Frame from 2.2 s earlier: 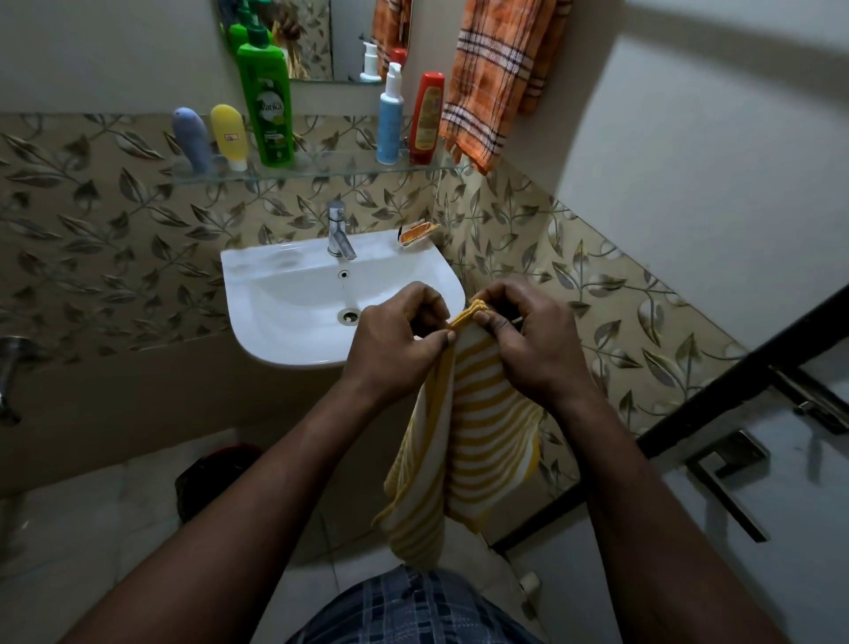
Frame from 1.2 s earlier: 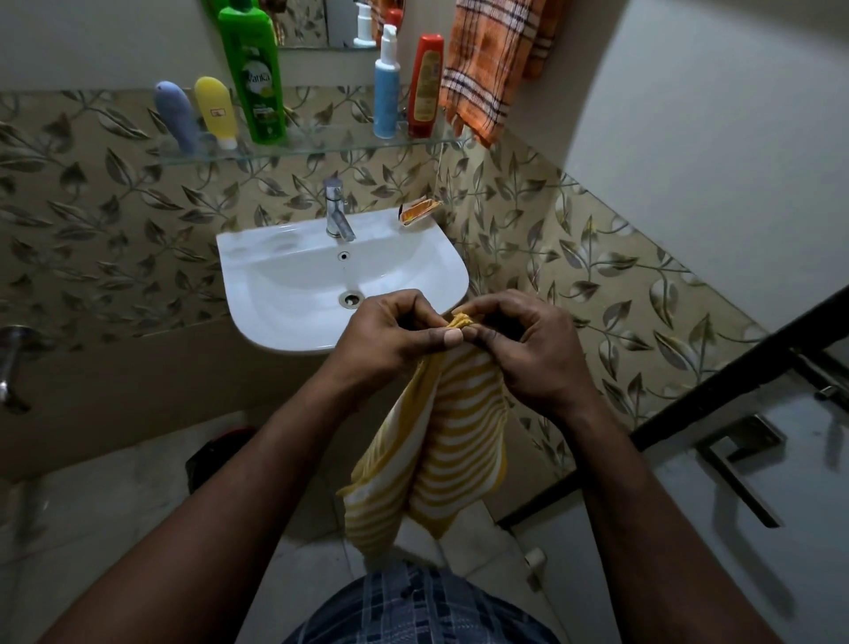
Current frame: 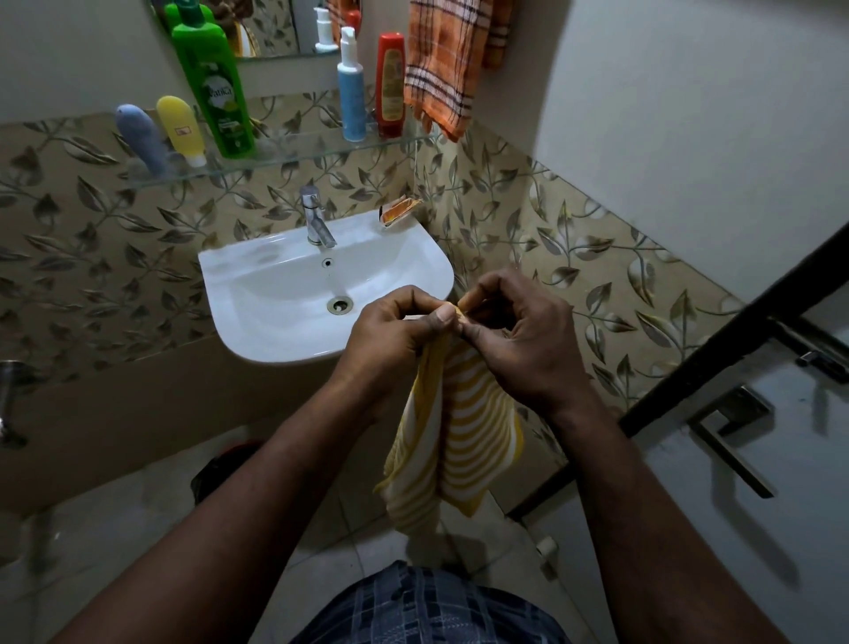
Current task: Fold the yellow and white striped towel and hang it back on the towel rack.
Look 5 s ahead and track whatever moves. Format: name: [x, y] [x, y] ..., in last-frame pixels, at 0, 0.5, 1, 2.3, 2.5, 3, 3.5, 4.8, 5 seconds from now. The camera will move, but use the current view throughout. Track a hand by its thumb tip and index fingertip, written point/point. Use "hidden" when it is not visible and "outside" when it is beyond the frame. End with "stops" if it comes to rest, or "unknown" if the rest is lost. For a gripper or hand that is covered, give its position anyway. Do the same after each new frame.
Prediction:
yellow and white striped towel: [451, 428] [430, 373] [408, 338] [388, 342] [385, 345] [403, 387] [417, 402] stops
left hand: [448, 311]/[451, 319] [391, 224]/[401, 238] [344, 189]/[361, 200] [301, 174]/[314, 187] [293, 187]/[305, 197] [280, 244]/[291, 259] [312, 282]/[318, 289] [312, 296]/[320, 303] [305, 295]/[314, 304]
right hand: [457, 321]/[473, 300] [479, 370]/[501, 338] [485, 375]/[494, 337] [482, 387]/[500, 405] [484, 417]/[497, 424] [514, 373]/[526, 377] [541, 352]/[554, 349] [555, 338]/[560, 346] [549, 337]/[555, 352]

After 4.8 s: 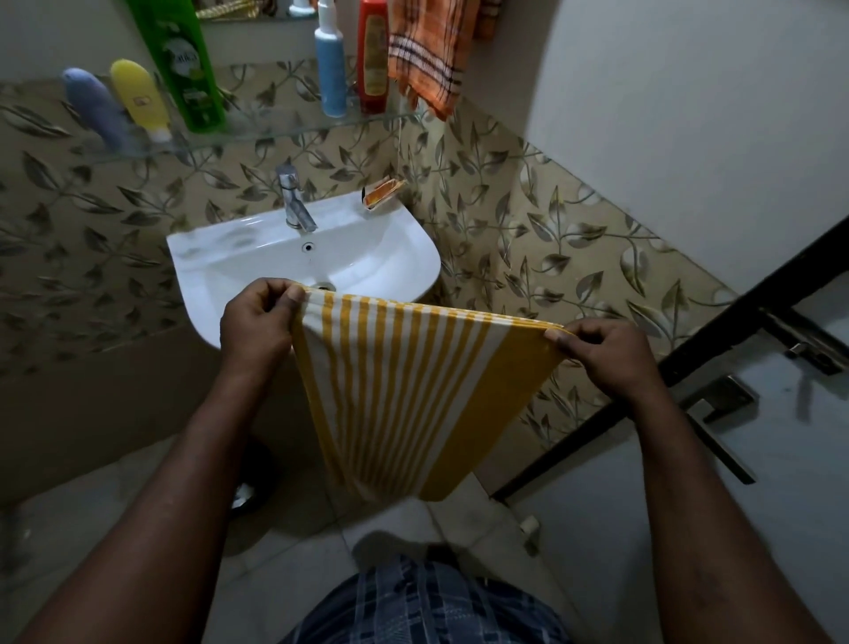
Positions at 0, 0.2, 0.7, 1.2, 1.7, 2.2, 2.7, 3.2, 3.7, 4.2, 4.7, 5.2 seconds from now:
yellow and white striped towel: [409, 388] [405, 392] [404, 387] [401, 367] [408, 364] [409, 373] [434, 407] [428, 430] [412, 452] [411, 450] [406, 449] [397, 448]
left hand: [294, 287]/[302, 294] [286, 286]/[297, 296] [305, 293]/[311, 317] [288, 287]/[293, 302] [289, 278]/[295, 282] [311, 270]/[318, 292] [410, 320]/[409, 329] [421, 348]/[422, 349] [409, 362]/[412, 358] [403, 358]/[402, 349] [399, 356]/[401, 347] [395, 351]/[397, 347]
right hand: [549, 330]/[553, 337] [542, 328]/[549, 344] [512, 318]/[514, 331] [524, 319]/[533, 317] [538, 305]/[549, 300] [545, 314]/[517, 307] [452, 333]/[455, 325] [440, 358]/[442, 345] [424, 366]/[447, 361] [422, 366]/[444, 359] [414, 359]/[435, 354] [410, 361]/[412, 351]

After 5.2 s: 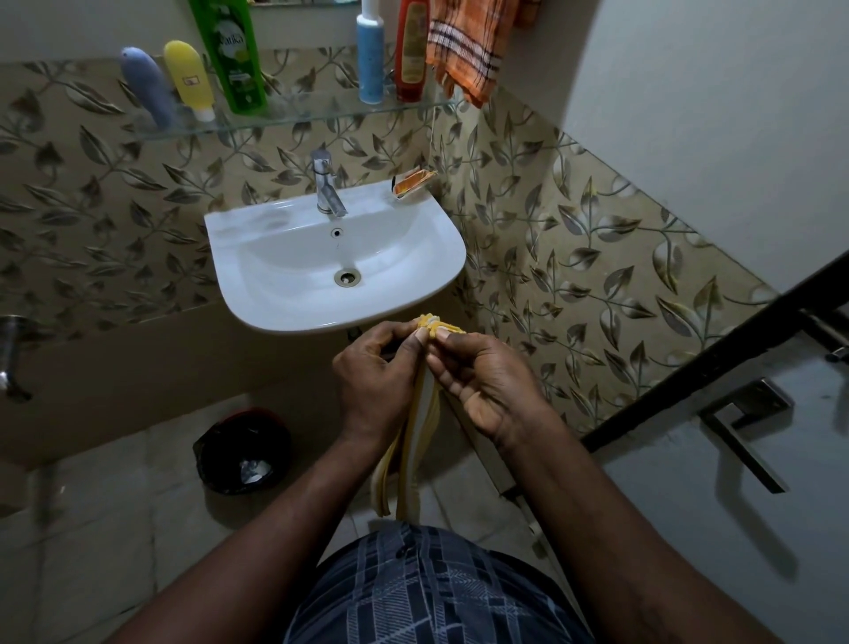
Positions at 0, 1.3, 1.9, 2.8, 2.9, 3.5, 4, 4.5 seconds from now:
yellow and white striped towel: [414, 425] [412, 379] [424, 395] [387, 364] [377, 358] [366, 374] [413, 309] [481, 166]
left hand: [418, 329]/[420, 326] [403, 292]/[415, 274] [362, 318]/[369, 305] [364, 267]/[372, 259] [355, 260]/[363, 251] [321, 244]/[327, 239] [374, 167]/[382, 169] outside/[480, 15]
right hand: [431, 340]/[434, 331] [455, 367]/[462, 343] [490, 341]/[486, 333] [479, 337]/[468, 341] [466, 336]/[473, 337] [449, 296]/[474, 287] [540, 215]/[578, 191] [602, 46]/[584, 70]

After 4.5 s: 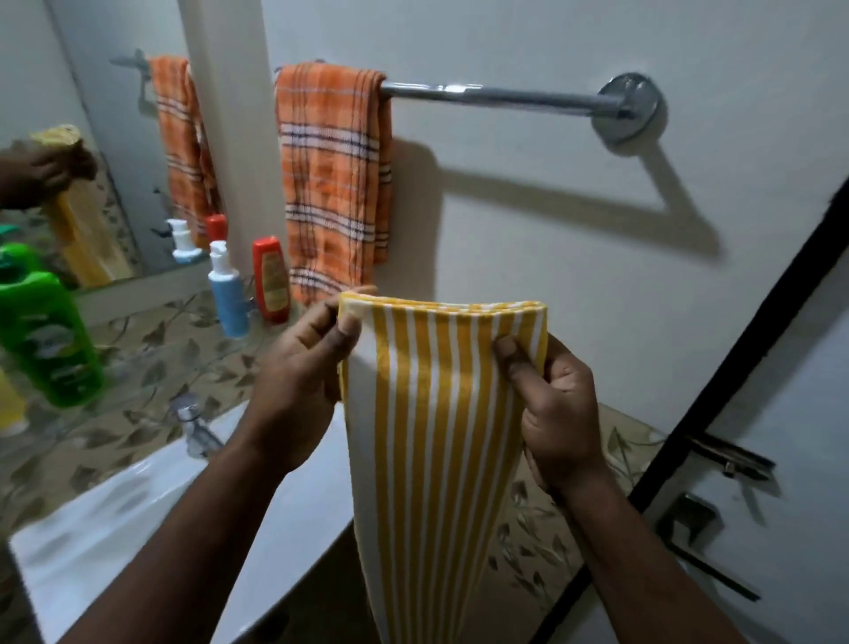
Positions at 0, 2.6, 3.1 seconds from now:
yellow and white striped towel: [435, 458] [464, 259] [489, 266]
left hand: [362, 319]/[377, 311] [470, 78]/[459, 80] [423, 157]/[421, 130]
right hand: [503, 338]/[490, 349] [605, 186]/[595, 180] [596, 173]/[576, 154]

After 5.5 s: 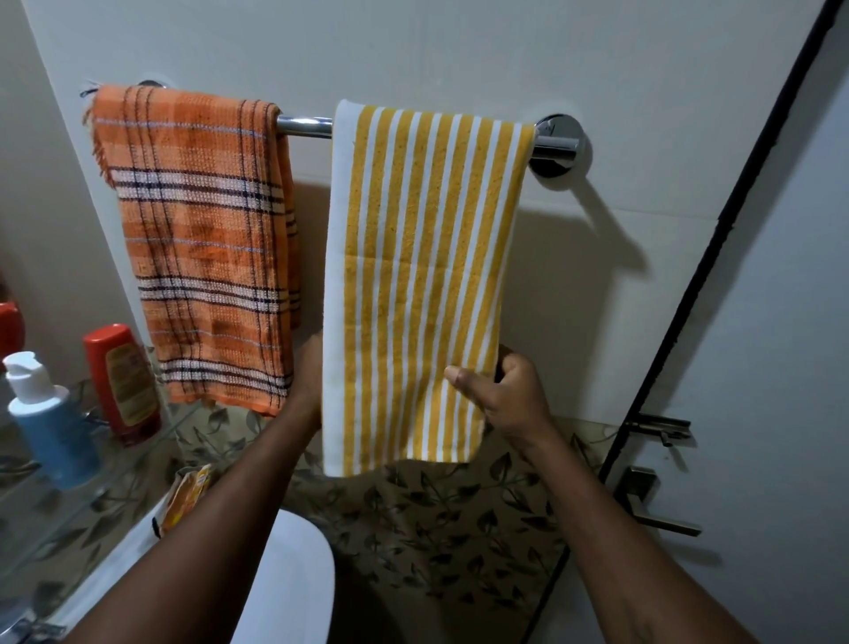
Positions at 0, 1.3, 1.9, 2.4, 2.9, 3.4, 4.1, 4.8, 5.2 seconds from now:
yellow and white striped towel: [418, 285] [426, 282] [423, 286] [431, 282] [431, 282] [424, 282] [429, 283] [433, 292] [433, 295]
left hand: [359, 339]/[364, 346] [329, 330]/[363, 343] [365, 361]/[375, 365] [360, 353]/[379, 359] [347, 342]/[374, 350] [377, 381]/[373, 360] [379, 408]/[373, 346] [393, 371]/[383, 360] [389, 379]/[383, 372]
right hand: [448, 369]/[461, 350] [443, 412]/[461, 382] [439, 450]/[450, 412] [426, 438]/[464, 410] [448, 426]/[467, 418] [432, 445]/[452, 433] [515, 375]/[496, 339] [479, 362]/[467, 356] [481, 367]/[469, 374]

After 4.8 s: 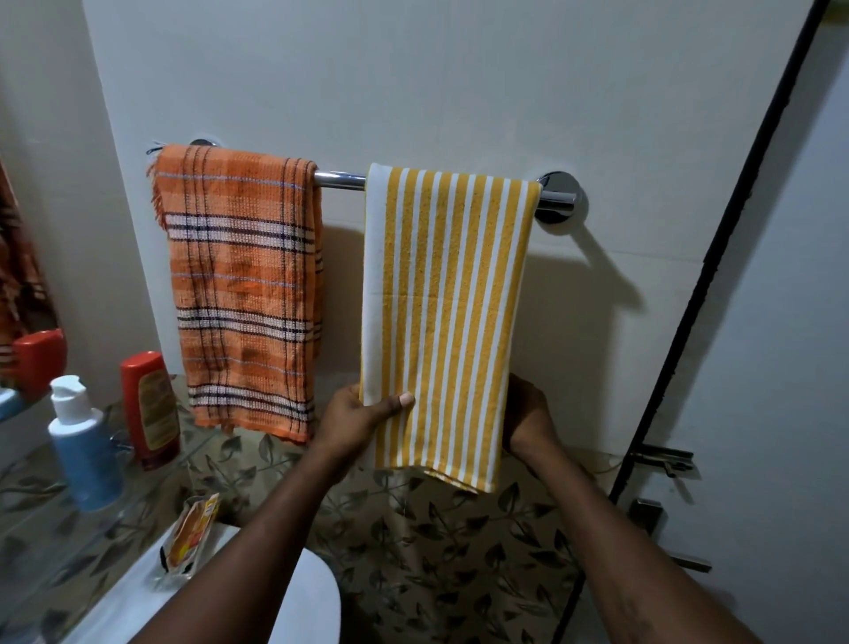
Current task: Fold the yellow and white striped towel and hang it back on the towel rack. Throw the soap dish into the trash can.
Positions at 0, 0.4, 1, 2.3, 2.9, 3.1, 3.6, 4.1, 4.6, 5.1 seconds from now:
yellow and white striped towel: [442, 325] [442, 328] [439, 327] [363, 449] stops
orange and white soap dish packet: [191, 535] [191, 535] [191, 535] [191, 535] [191, 535] [191, 535] [191, 535] [184, 523] [197, 540] outside
left hand: [408, 398]/[399, 387] [405, 405]/[399, 398] [401, 415]/[388, 392] [380, 499]/[359, 463] [322, 539]/[310, 527] [230, 615]/[207, 605] [190, 610]/[173, 601] [192, 581]/[168, 563] [199, 581]/[181, 585] outside
right hand: [488, 391]/[477, 385] [490, 396]/[478, 402] [494, 376]/[484, 379] [395, 515]/[405, 498] [332, 542]/[334, 518] [255, 612]/[256, 581] [195, 590]/[202, 572] [191, 557]/[189, 540] [208, 541]/[213, 515] outside/[184, 637]

